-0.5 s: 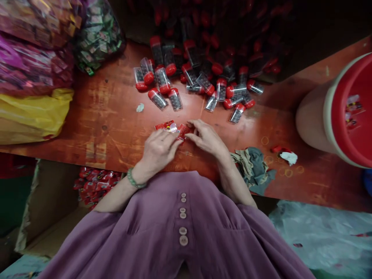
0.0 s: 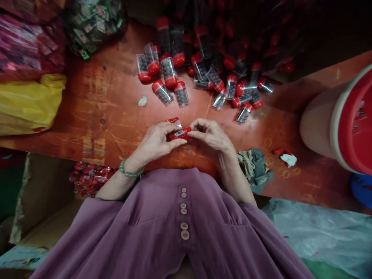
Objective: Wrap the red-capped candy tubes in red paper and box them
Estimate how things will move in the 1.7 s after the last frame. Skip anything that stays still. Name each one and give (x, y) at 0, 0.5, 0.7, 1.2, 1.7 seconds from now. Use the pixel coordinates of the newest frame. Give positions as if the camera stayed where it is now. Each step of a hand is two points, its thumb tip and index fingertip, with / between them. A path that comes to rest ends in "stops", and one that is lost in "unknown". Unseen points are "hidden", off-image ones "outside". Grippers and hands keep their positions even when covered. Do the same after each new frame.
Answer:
red paper wrapper: (180, 134) (177, 132) (176, 130) (175, 129) (174, 127)
left hand: (188, 141)/(185, 132) (178, 137)/(176, 143) (178, 138)/(174, 144) (182, 141)/(177, 142) (178, 135)/(179, 141)
right hand: (187, 134)/(191, 133) (176, 135)/(179, 135) (176, 136)/(179, 140) (174, 128)/(181, 136) (176, 128)/(177, 130)

